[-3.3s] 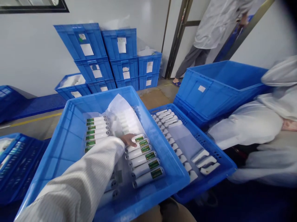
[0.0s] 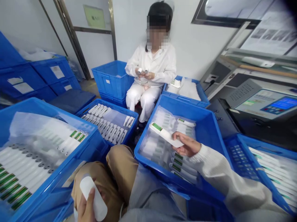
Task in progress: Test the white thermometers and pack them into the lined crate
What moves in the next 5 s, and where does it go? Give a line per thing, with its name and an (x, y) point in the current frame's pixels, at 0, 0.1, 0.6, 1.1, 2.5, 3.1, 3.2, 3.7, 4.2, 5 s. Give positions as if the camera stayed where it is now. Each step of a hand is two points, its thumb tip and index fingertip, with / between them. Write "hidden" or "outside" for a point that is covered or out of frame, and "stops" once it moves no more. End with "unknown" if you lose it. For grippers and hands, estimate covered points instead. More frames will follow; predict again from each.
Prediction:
white thermometer: (93, 197) (95, 197) (88, 205) (86, 212) (89, 206) (83, 209) (82, 207) (87, 203) (88, 202) (89, 200)
white thermometer: (166, 135) (171, 136) (111, 187) (102, 187) (103, 186) (100, 185) (100, 184) (101, 183) (103, 183) (102, 190)
left hand: (92, 185)/(90, 181) (94, 184)/(93, 180) (87, 194)/(74, 191) (80, 202)/(71, 195) (85, 196)/(76, 190) (70, 201)/(90, 190) (69, 202)/(85, 189) (74, 202)/(87, 184) (77, 203)/(87, 189) unknown
right hand: (179, 139)/(173, 139) (180, 151)/(179, 143) (109, 168)/(108, 174) (98, 184)/(95, 187) (94, 192)/(95, 188) (98, 178)/(98, 187) (99, 177)/(100, 185) (100, 178)/(99, 185) (102, 175)/(97, 186) (101, 185)/(102, 195)

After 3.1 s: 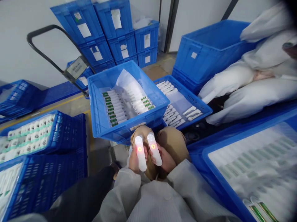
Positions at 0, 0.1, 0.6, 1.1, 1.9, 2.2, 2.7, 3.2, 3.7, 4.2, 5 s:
white thermometer: (141, 154) (141, 152) (143, 152) (143, 152) (145, 152) (145, 152) (146, 152) (150, 152) (147, 153) (149, 154) (149, 154)
white thermometer: (155, 149) (155, 149) (156, 149) (157, 150) (154, 154) (154, 153) (158, 146) (158, 148) (159, 151) stops
right hand: (156, 143)/(152, 149) (156, 144)/(154, 149) (156, 145)/(153, 148) (158, 144)/(151, 148) (156, 150)/(152, 156) (155, 156)/(157, 161) (155, 155)/(154, 152) unknown

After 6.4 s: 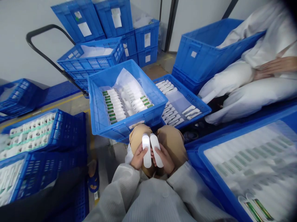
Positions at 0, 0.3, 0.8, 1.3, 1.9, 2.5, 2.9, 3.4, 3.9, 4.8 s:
white thermometer: (147, 151) (143, 151) (137, 152) (136, 153) (141, 154) (142, 153) (142, 153) (141, 154) (141, 155) (140, 157)
white thermometer: (156, 150) (153, 150) (153, 150) (153, 150) (151, 151) (151, 149) stops
left hand: (148, 147)/(149, 142) (144, 146)/(135, 136) (139, 145)/(133, 136) (138, 145)/(132, 137) (143, 146)/(136, 137) (141, 145)/(138, 136) (142, 145)/(138, 136) (143, 146)/(135, 138) (142, 147)/(134, 139) (142, 149)/(135, 141)
right hand: (153, 146)/(152, 147) (150, 144)/(149, 147) (151, 144)/(148, 147) (152, 144)/(148, 148) (146, 149)/(147, 148) (148, 144)/(148, 148) (147, 143)/(147, 147) (146, 143)/(146, 146) stops

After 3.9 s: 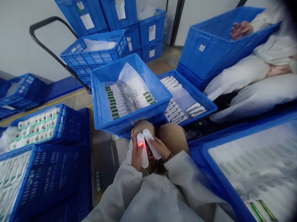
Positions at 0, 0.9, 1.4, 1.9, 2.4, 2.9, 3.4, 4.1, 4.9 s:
white thermometer: (152, 144) (152, 144) (152, 144) (150, 142) (150, 142) (151, 140) (150, 141) (155, 150) (157, 158)
right hand: (147, 138)/(147, 141) (148, 139)/(147, 142) (148, 139)/(148, 142) (145, 136)/(146, 143) (145, 137)/(146, 142) (146, 136)/(145, 141) (146, 136)/(144, 140) (151, 144)/(150, 149) (152, 151)/(150, 155)

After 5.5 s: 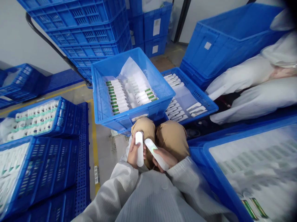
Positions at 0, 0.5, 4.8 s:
right hand: (152, 148)/(149, 153) (154, 147)/(150, 149) (276, 206)/(266, 195)

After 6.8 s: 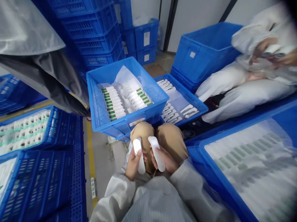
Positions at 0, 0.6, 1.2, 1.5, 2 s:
white thermometer: (157, 154) (157, 152) (153, 152) (154, 149) (154, 148)
left hand: (141, 148)/(140, 143) (136, 146)/(132, 139) (144, 149)/(137, 139) (137, 145)/(144, 145) (137, 143)/(146, 141)
right hand: (156, 147)/(151, 147) (156, 146)/(149, 147) (148, 150)/(148, 150) (155, 144)/(151, 148) (157, 144)/(152, 145)

